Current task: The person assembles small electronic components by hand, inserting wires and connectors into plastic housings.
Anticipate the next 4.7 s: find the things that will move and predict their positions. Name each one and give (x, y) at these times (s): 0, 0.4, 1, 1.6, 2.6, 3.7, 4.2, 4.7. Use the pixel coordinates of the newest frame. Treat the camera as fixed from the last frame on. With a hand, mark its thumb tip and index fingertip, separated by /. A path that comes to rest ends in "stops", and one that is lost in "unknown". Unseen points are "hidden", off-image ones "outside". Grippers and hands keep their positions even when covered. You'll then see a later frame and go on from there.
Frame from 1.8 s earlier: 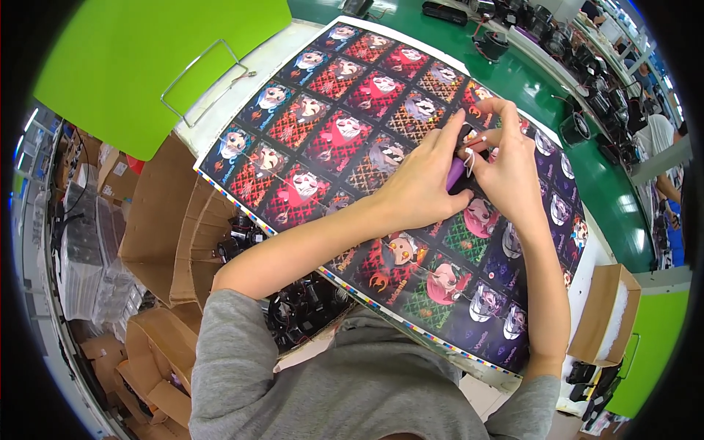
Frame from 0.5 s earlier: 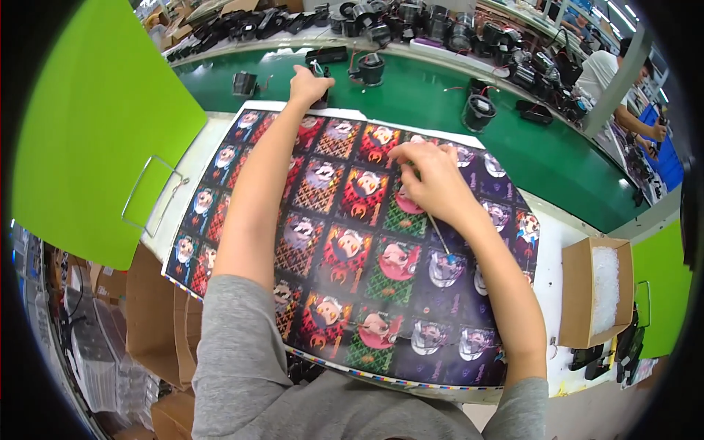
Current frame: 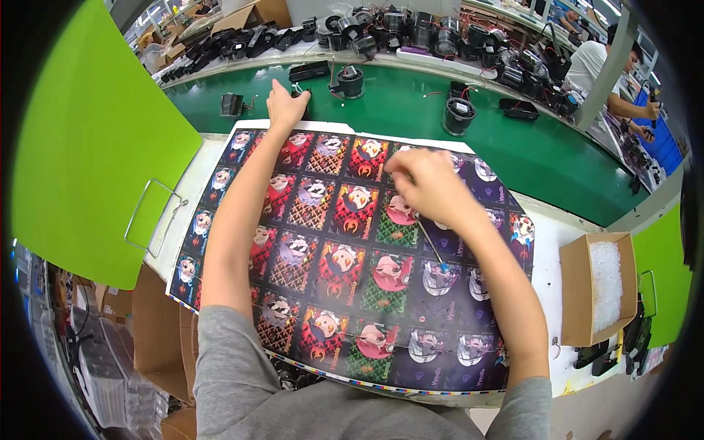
black case with purple battery: (299, 104) (273, 107) stops
black cylindrical housing with wires: hidden hidden hidden hidden (295, 392) (411, 245) stops
left hand: (309, 93)/(272, 79) (368, 188)/(354, 131) (192, 257)/(167, 249) (314, 349)/(293, 337) (265, 393)/(273, 402) (416, 198)/(424, 180) (429, 185)/(437, 177) (434, 193)/(436, 179)
right hand: (401, 179)/(397, 175) (419, 234)/(430, 220) (420, 234)/(424, 226) (428, 228)/(432, 217) (449, 190)/(444, 175) (451, 190)/(443, 171) (464, 191)/(446, 157) (454, 188)/(451, 175)

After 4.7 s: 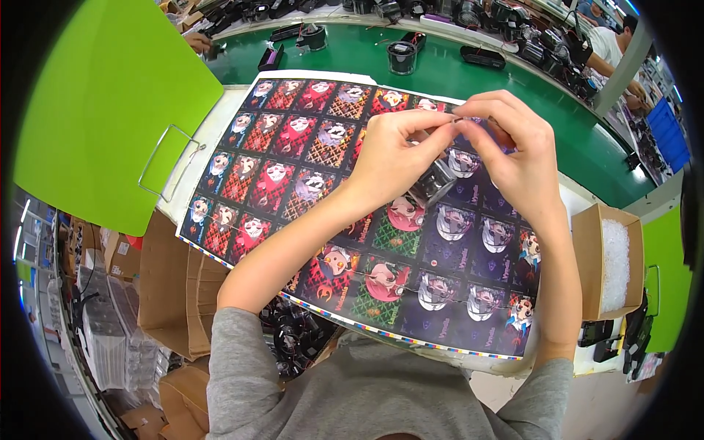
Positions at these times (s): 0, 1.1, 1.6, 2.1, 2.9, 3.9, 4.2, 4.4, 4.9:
black cylindrical housing with wires: (432, 181) (440, 163) (435, 162) (434, 161) (434, 153) (430, 156) (431, 156) (433, 156) (422, 167)
small clear plastic ring piece: (458, 119) hidden (434, 130) (432, 130) (429, 128) hidden hidden hidden hidden
left hand: (452, 132)/(455, 122) (433, 139)/(444, 124) (428, 140)/(432, 120) (421, 137)/(432, 123) (428, 135)/(430, 119) (426, 136)/(430, 124) (426, 137)/(428, 123) (425, 137)/(428, 124) (422, 119)/(435, 128)
right hand: (471, 125)/(469, 111) (475, 109)/(477, 107) (468, 137)/(457, 120) (456, 140)/(446, 127) (454, 142)/(447, 125) (448, 141)/(439, 125) (448, 146)/(440, 126) (449, 140)/(443, 124) (498, 127)/(498, 127)

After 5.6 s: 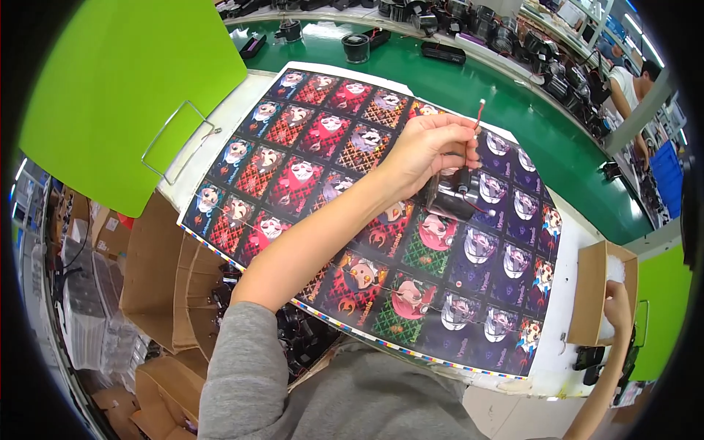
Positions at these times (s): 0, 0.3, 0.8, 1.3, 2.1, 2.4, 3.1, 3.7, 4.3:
black cylindrical housing with wires: (453, 195) (450, 189) (450, 188) (452, 196) (453, 198) (453, 196) (459, 188) (442, 167) (443, 161)
thin metal pick tool: hidden hidden hidden (507, 123) (500, 127) (498, 128) (532, 125) (494, 124) hidden
left hand: (469, 128)/(478, 127) (460, 112)/(471, 119) (453, 115)/(461, 111) (457, 136)/(460, 131) (457, 140)/(460, 135) (466, 141)/(469, 139) (470, 173)/(473, 151) (425, 125)/(445, 129) (442, 134)/(438, 117)
right hand: (602, 296)/(606, 295) (595, 294)/(598, 294) (627, 213)/(631, 215) (480, 127)/(474, 117) (470, 138)/(472, 128) (477, 130)/(478, 130) (515, 112)/(519, 109) (487, 128)/(481, 122) (471, 146)/(453, 130)

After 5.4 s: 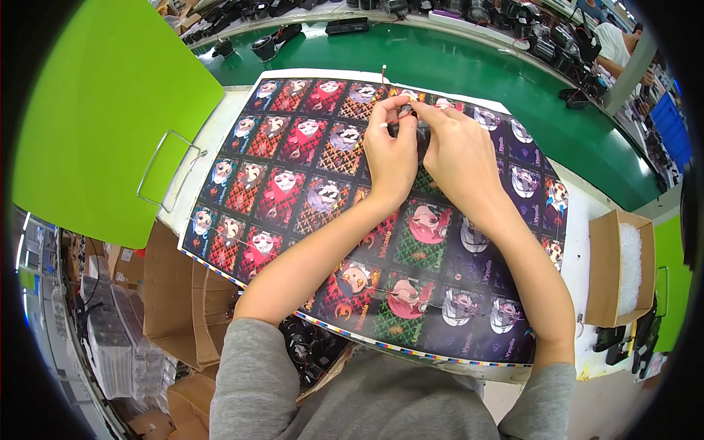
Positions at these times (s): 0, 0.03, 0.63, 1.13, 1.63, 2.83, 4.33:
black cylindrical housing with wires: (416, 134) (417, 135) (442, 136) (439, 131) (429, 135) (356, 42) hidden
thin metal pick tool: hidden hidden hidden (415, 110) hidden (476, 94) hidden
left hand: (409, 114)/(406, 104) (409, 114)/(406, 104) (407, 112)/(405, 97) (411, 114)/(404, 88) (411, 114)/(408, 95) (366, 48)/(350, 35) (271, 273)/(268, 272)
right hand: (432, 133)/(420, 107) (433, 133)/(421, 106) (448, 124)/(434, 97) (434, 118)/(422, 102) (430, 125)/(422, 104) (486, 98)/(483, 98) (620, 270)/(624, 271)

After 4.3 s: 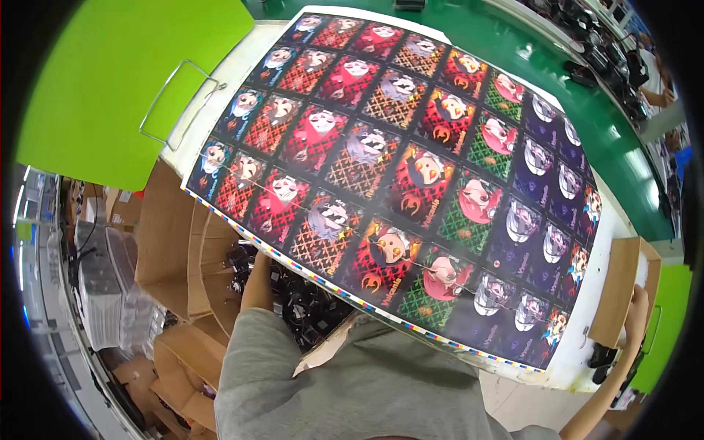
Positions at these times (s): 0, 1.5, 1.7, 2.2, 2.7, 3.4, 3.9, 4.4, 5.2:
black cylindrical housing with wires: hidden (475, 171) (470, 165) (471, 157) (469, 161) (491, 180) (494, 180) (538, 190) (542, 174)
thin metal pick tool: hidden (581, 212) (587, 200) (576, 161) (593, 152) (599, 161) hidden hidden (615, 180)
small clear plastic ring piece: hidden hidden (561, 206) (544, 166) (554, 150) (568, 141) (571, 141) hidden hidden
left hand: (274, 227)/(271, 225) (529, 165)/(495, 134) (517, 163)/(496, 145) (516, 137)/(508, 142) (544, 148)/(533, 157) (565, 142)/(563, 143) (566, 146)/(564, 148) (538, 118)/(556, 90) (539, 153)/(550, 140)
right hand: (623, 292)/(626, 294) (561, 219)/(563, 218) (566, 209)/(565, 207) (553, 172)/(549, 169) (561, 157)/(559, 142) (571, 149)/(573, 134) (576, 150)/(575, 142) (605, 158)/(614, 157) (611, 159)/(617, 152)

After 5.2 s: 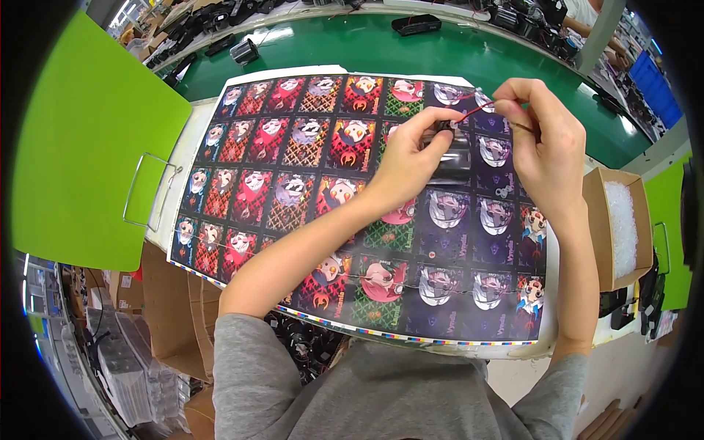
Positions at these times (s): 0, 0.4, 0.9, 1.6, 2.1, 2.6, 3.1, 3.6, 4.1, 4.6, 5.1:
left hand: (448, 136)/(457, 119) (439, 140)/(449, 122) (412, 122)/(433, 114) (438, 138)/(427, 122) (440, 138)/(433, 125) (440, 135)/(434, 125) (434, 137)/(427, 122) (435, 136)/(430, 119) (435, 136)/(428, 120) (437, 132)/(430, 122) (442, 138)/(434, 126)
right hand: (510, 108)/(507, 98) (477, 122)/(479, 82) (461, 133)/(457, 118) (466, 147)/(450, 122) (469, 152)/(455, 128) (465, 154)/(453, 128) (478, 127)/(468, 109) (457, 140)/(450, 121) (454, 145)/(449, 126) (453, 147)/(447, 122) (462, 144)/(452, 122)

